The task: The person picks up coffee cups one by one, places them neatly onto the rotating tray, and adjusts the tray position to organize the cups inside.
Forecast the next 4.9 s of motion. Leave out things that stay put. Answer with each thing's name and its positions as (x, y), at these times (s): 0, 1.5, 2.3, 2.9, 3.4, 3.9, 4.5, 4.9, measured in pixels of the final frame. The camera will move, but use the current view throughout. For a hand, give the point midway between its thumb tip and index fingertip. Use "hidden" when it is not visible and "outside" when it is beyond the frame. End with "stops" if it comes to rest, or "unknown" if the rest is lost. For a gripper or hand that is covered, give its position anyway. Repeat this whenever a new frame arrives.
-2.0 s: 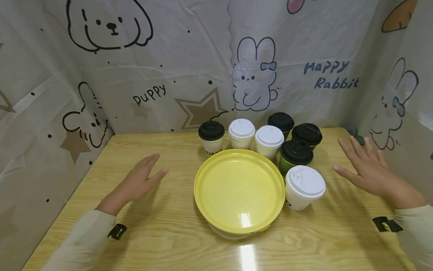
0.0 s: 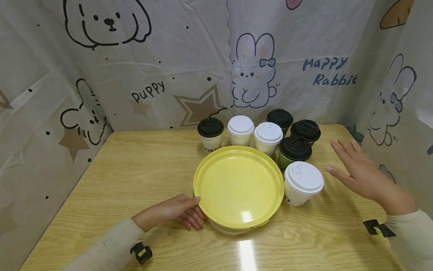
white coffee cup with white lid: (302, 184) (301, 184) (289, 173) (243, 197) (238, 200) stops
right hand: (320, 154) (288, 177) (275, 169) (231, 193) (225, 198) (225, 199) (264, 177) (270, 185)

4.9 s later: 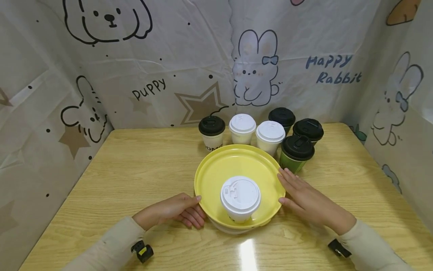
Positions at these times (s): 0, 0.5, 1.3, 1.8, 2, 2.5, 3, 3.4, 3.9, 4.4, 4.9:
white coffee cup with white lid: (240, 199) (231, 197) (222, 194) (222, 193) (222, 193) (220, 192) (211, 182) (210, 178) stops
left hand: (200, 205) (195, 195) (192, 187) (203, 218) (206, 220) (205, 217) (195, 200) (193, 193) (199, 209) (204, 213) (203, 213)
right hand: (272, 185) (271, 198) (270, 199) (274, 183) unknown

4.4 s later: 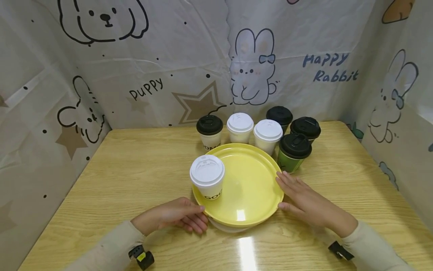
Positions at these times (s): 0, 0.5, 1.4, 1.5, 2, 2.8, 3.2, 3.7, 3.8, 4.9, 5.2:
green coffee cup with black lid: (294, 153) (294, 153) (291, 154) (291, 154) (292, 153) (284, 158) (245, 189) (237, 196) stops
right hand: (271, 189) (271, 184) (280, 146) (280, 147) (280, 147) (273, 155) (234, 186) unknown

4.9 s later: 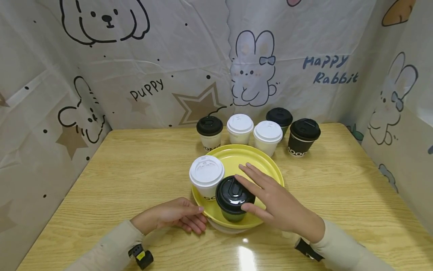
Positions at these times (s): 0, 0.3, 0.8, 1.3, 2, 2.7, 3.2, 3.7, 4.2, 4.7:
white coffee cup with white lid: (208, 178) (208, 178) (208, 178) (207, 175) (210, 159) (210, 157) (210, 157) (216, 152) (220, 152) (220, 151)
green coffee cup with black lid: (235, 198) (235, 198) (235, 198) (232, 197) (216, 190) (215, 189) (215, 189) (210, 183) (208, 178) (208, 178)
left hand: (201, 213) (202, 213) (202, 213) (199, 210) (191, 190) (196, 213) (204, 217) (197, 207) (195, 199) (198, 209)
right hand: (233, 189) (256, 180) (273, 180) (271, 185) (263, 211) (271, 184) (271, 180) (271, 194) (269, 203) (273, 180)

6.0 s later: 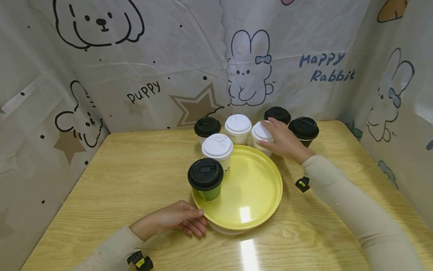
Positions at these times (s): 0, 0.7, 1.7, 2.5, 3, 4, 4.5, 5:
white coffee cup with white lid: (264, 138) (264, 138) (272, 135) (242, 191) (233, 200) stops
right hand: (254, 132) (254, 133) (263, 131) (233, 187) (223, 198) (223, 198) (256, 174) unknown

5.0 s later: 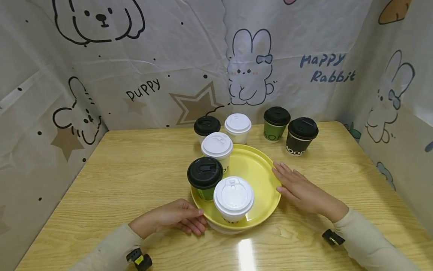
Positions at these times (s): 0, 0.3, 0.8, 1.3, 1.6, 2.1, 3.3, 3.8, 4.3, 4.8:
white coffee cup with white lid: (218, 151) (218, 151) (229, 149) (234, 149) (233, 149) (233, 149) (250, 151) stops
green coffee cup with black lid: (206, 178) (205, 177) (205, 165) (207, 159) (207, 159) (207, 159) (219, 151) stops
white coffee cup with white lid: (233, 199) (232, 199) (219, 195) (214, 191) (214, 192) (214, 192) (206, 177) stops
left hand: (201, 215) (200, 214) (192, 200) (189, 192) (190, 198) (202, 220) (192, 200) (190, 198) (200, 213) (201, 213)

